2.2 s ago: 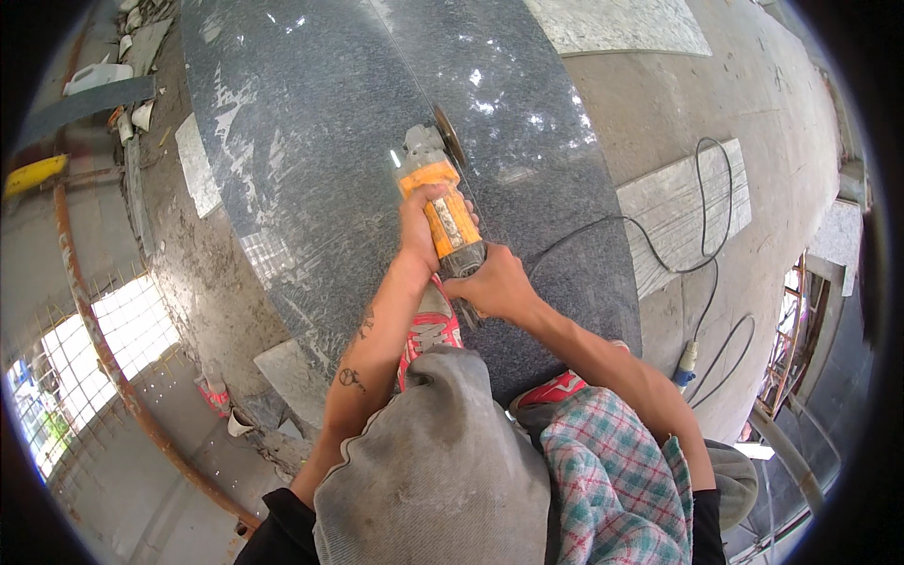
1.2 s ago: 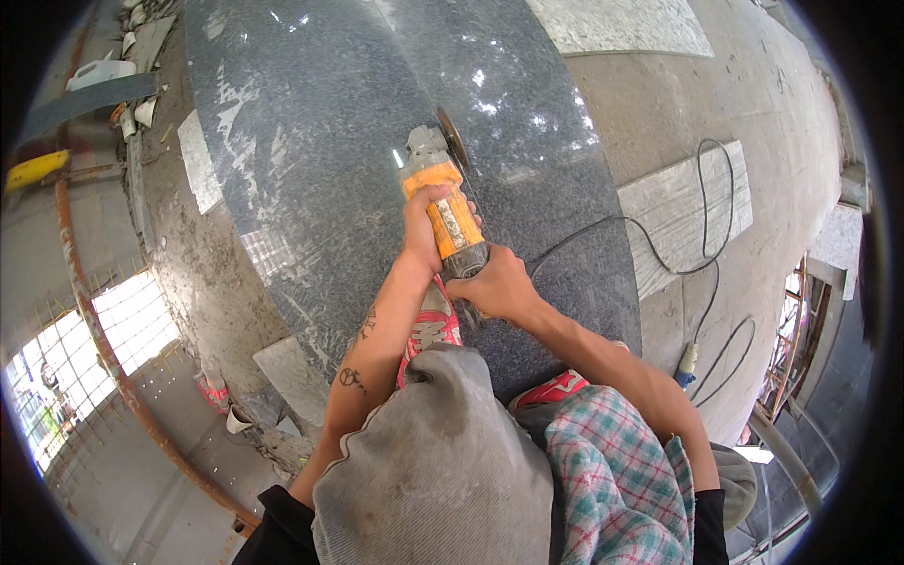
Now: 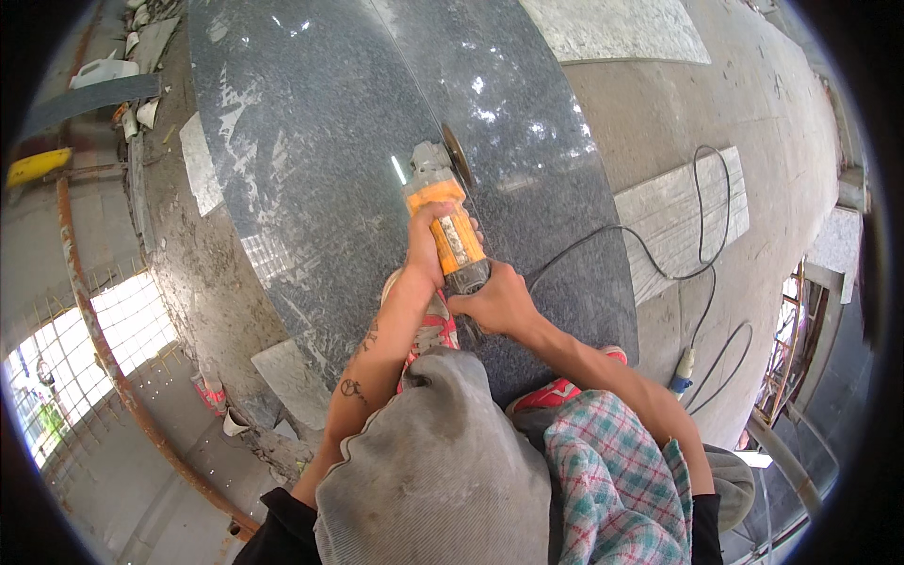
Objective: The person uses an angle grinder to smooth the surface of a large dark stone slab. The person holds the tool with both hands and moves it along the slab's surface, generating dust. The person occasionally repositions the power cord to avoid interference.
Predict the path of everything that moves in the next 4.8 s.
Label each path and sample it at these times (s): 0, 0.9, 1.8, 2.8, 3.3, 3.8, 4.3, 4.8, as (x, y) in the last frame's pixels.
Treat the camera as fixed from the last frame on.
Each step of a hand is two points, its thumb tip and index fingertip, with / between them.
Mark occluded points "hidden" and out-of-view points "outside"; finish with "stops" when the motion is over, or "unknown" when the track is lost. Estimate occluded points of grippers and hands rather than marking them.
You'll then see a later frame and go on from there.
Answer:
right hand: (452, 301)/(471, 283) (451, 292)/(471, 285) (450, 301)/(477, 291) (456, 310)/(482, 295) stops

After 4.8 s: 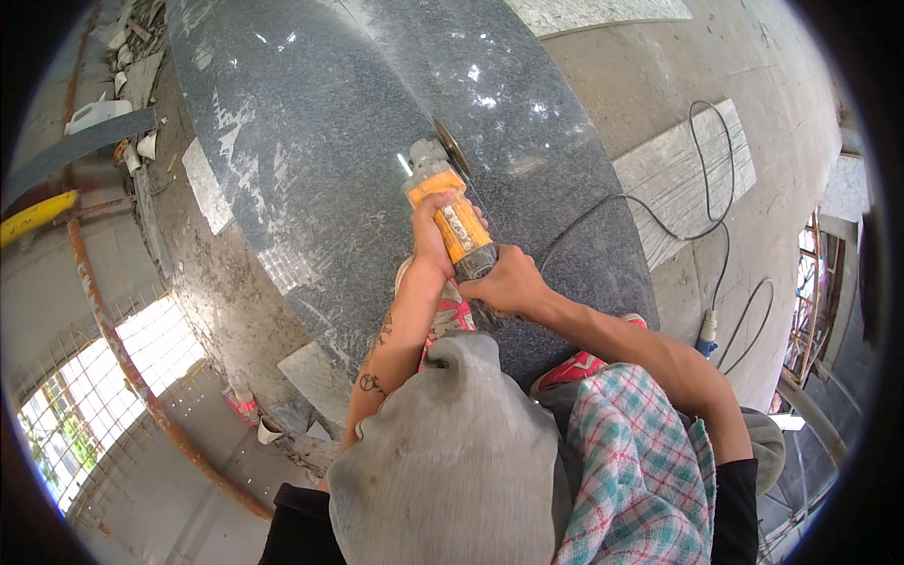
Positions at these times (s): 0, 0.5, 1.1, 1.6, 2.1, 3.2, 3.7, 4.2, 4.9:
orange angle grinder: (453, 220) (455, 223) (436, 193) (342, 194) (337, 193) (415, 377) (407, 315) (411, 315) (459, 268)
black power cord with plug: (671, 233) (671, 233) (671, 233) (665, 286) (722, 308) (672, 302) (662, 379) (641, 335) (648, 351)
right hand: (465, 292)/(493, 281) (469, 296)/(494, 279) (445, 268)/(473, 244) (660, 295)/(662, 276) (741, 308)/(747, 301) (707, 311)/(709, 291) (642, 306)/(633, 265) (630, 318)/(629, 313) (481, 331)/(497, 299)

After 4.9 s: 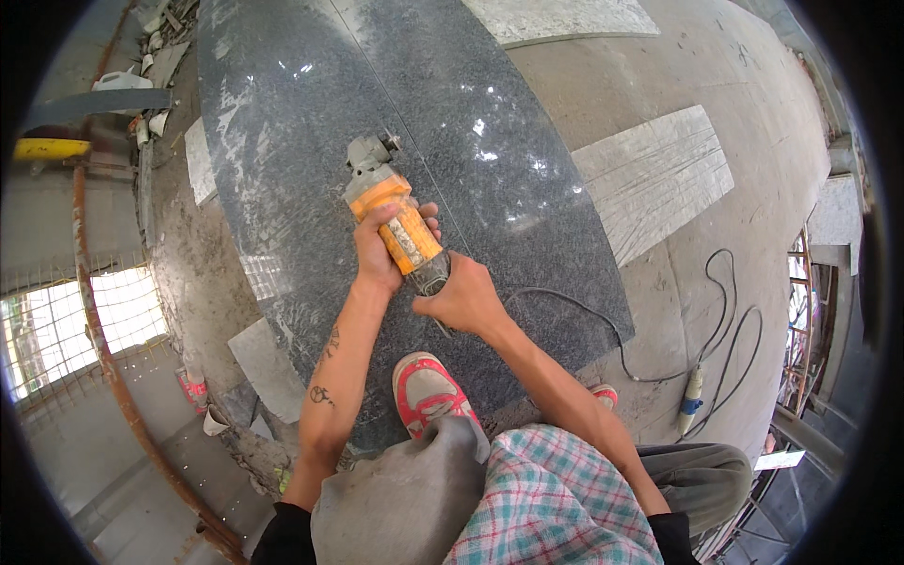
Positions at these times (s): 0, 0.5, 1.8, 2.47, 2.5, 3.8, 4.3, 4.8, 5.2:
orange angle grinder: (401, 230) (412, 216) (416, 211) (414, 210) (415, 210) (412, 196) (412, 201) (411, 201) (416, 218)
left hand: (393, 203)/(413, 201) (408, 189)/(427, 193) (409, 184)/(428, 188) (407, 181)/(428, 187) (406, 179)/(427, 185) (405, 170)/(427, 176) (405, 175)/(427, 180) (403, 175)/(428, 182) (408, 190)/(431, 196)
right hand: (420, 302)/(443, 275) (420, 287)/(439, 264) (422, 277)/(440, 262) (417, 276)/(442, 266) (417, 274)/(442, 264) (419, 265)/(442, 257) (422, 270)/(443, 260) (423, 271)/(441, 260) (425, 286)/(444, 276)

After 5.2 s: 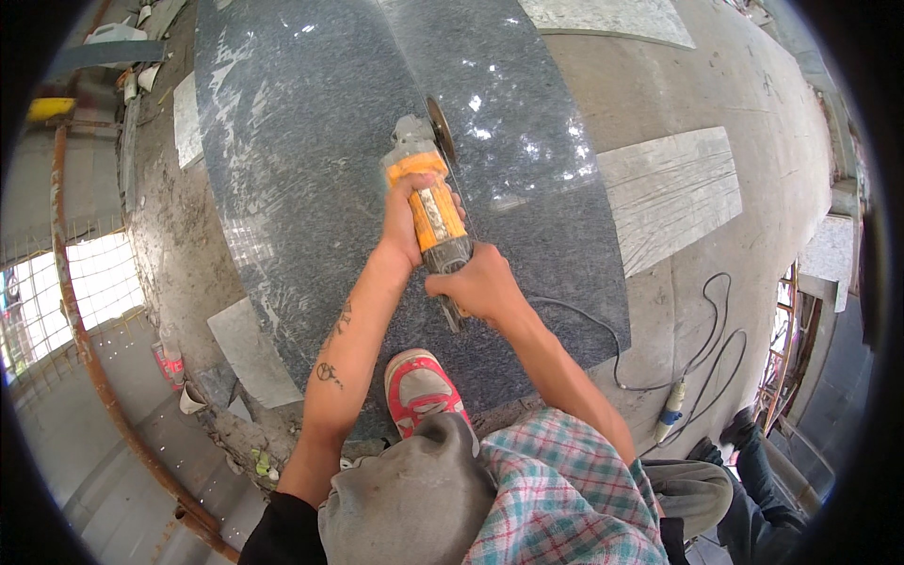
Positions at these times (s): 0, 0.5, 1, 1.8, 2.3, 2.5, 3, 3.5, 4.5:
orange angle grinder: (431, 206) (425, 211) (409, 203) (421, 197) (432, 206) (433, 214) (437, 220) stops
left hand: (426, 175)/(449, 183) (420, 178)/(444, 189) (428, 166)/(432, 165) (417, 168)/(438, 178) (428, 176)/(448, 182) (429, 183)/(450, 190) (432, 189)/(451, 193) stops
right hand: (435, 283)/(454, 272) (428, 287)/(451, 277) (411, 277)/(435, 272) (421, 276)/(448, 266) (433, 286)/(460, 274) (436, 294)/(460, 280) (439, 298)/(465, 285) stops

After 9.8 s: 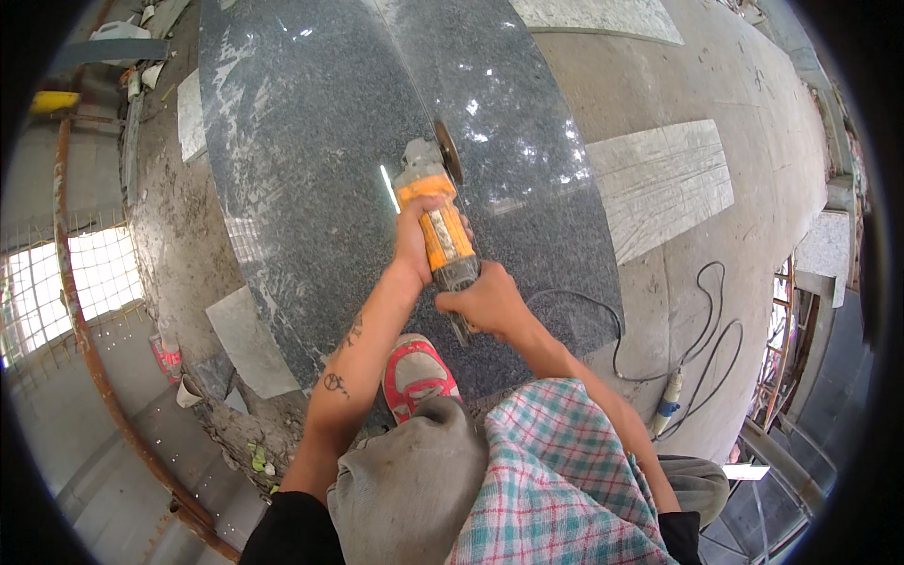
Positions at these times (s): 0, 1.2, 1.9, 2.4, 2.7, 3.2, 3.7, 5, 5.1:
orange angle grinder: (441, 229) (440, 233) (439, 232) (443, 240) (439, 231) (441, 234) (442, 235) (447, 249) (449, 260)
left hand: (436, 198)/(455, 203) (433, 200)/(451, 204) (432, 203)/(451, 207) (437, 209)/(454, 209) (434, 203)/(451, 203) (435, 204)/(454, 207) (437, 206)/(455, 206) (442, 218)/(459, 220) (444, 228)/(460, 228)
right hand: (446, 300)/(462, 289) (440, 306)/(465, 296) (439, 310)/(463, 300) (441, 315)/(466, 306) (438, 305)/(464, 298) (440, 307)/(464, 296) (442, 309)/(465, 301) (448, 319)/(470, 307) (449, 329)/(471, 317)

